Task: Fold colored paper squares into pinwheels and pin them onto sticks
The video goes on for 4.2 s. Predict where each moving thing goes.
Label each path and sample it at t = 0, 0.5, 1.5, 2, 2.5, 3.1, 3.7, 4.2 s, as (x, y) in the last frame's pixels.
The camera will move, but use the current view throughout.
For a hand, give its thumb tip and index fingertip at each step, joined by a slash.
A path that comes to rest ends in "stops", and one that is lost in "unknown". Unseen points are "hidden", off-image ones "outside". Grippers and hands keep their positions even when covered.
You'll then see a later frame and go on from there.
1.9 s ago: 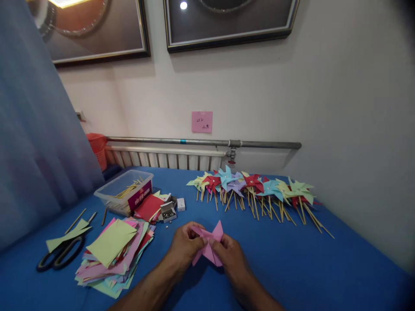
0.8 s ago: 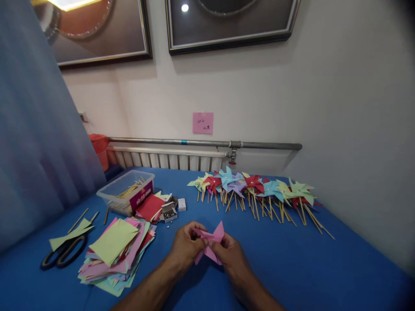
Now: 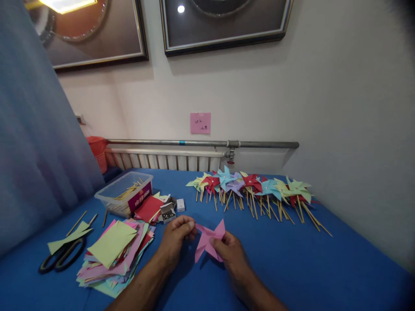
metal thumbtack: (166, 227) (166, 227) hidden hidden (187, 241) (187, 243) hidden hidden
left hand: (195, 223)/(195, 225) (205, 230)/(201, 238) (164, 225)/(167, 229) (167, 227)/(168, 230) (179, 233)/(182, 236) (181, 241)/(187, 245) (181, 240)/(186, 244) (183, 238)/(185, 244)
right hand: (207, 236)/(205, 234) (209, 233)/(206, 230) (211, 234)/(213, 237) stops

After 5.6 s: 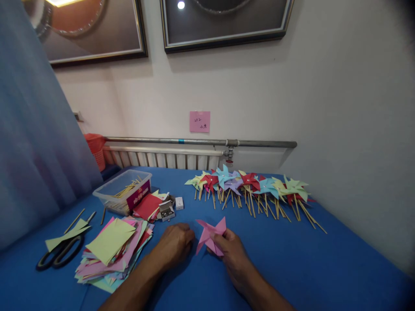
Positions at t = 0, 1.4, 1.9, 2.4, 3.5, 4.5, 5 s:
left hand: (188, 239)/(190, 247) (185, 234)/(185, 243) (185, 236)/(187, 244) (184, 235)/(184, 243) (180, 232)/(180, 237) (204, 235)/(205, 240) (204, 233)/(205, 240)
right hand: (208, 231)/(210, 233) (207, 232)/(208, 231) (207, 231)/(209, 232) (208, 231)/(209, 232) (207, 232)/(209, 231) (210, 229)/(210, 229) (205, 231)/(204, 227)

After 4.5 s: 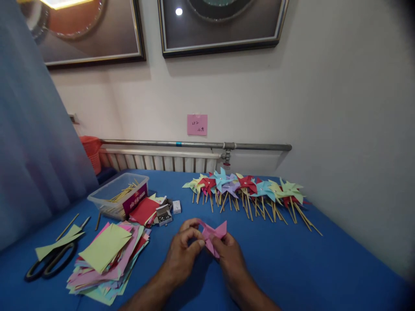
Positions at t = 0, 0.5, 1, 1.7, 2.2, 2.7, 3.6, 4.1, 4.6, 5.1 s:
pink paper pinwheel: (212, 237) (210, 239) (209, 241) (208, 241) (207, 242) stops
right hand: (208, 233)/(207, 233) (203, 235)/(201, 231) (202, 236)/(200, 233) stops

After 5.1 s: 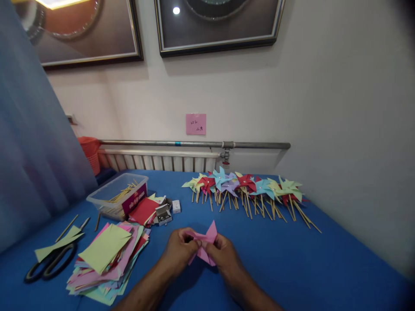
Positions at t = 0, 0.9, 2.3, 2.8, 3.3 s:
left hand: (204, 241)/(200, 243) (204, 242)/(200, 244) (136, 178)/(133, 181) (142, 178)/(140, 180) (124, 165)/(123, 165)

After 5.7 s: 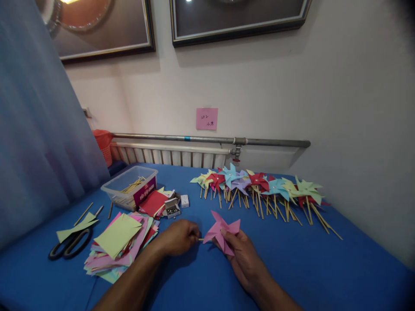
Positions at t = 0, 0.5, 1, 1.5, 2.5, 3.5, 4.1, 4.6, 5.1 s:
wooden stick: (199, 239) (205, 231) hidden hidden hidden hidden hidden hidden hidden
left hand: (192, 240)/(199, 245) (204, 231)/(207, 237) (205, 235)/(205, 241) stops

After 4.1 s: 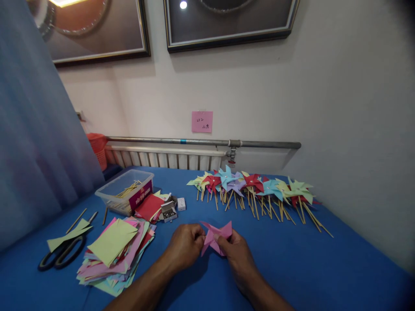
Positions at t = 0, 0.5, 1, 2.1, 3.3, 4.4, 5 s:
pink paper pinwheel: (216, 236) (216, 236) (216, 237) (217, 235) (214, 231) (204, 210) (208, 208)
metal thumbtack: hidden hidden hidden hidden (214, 230) (204, 209) (208, 208)
left hand: (200, 238)/(203, 245) (200, 237)/(203, 244) (200, 238)/(202, 245) (200, 237)/(203, 245) (201, 235)/(204, 241) (206, 221)/(202, 229) (209, 236)/(206, 238)
right hand: (213, 232)/(214, 233) (214, 231)/(215, 233) (214, 231)/(216, 234) (214, 231)/(216, 233) (218, 223)/(217, 231) (202, 245)/(205, 253) (204, 243)/(207, 250)

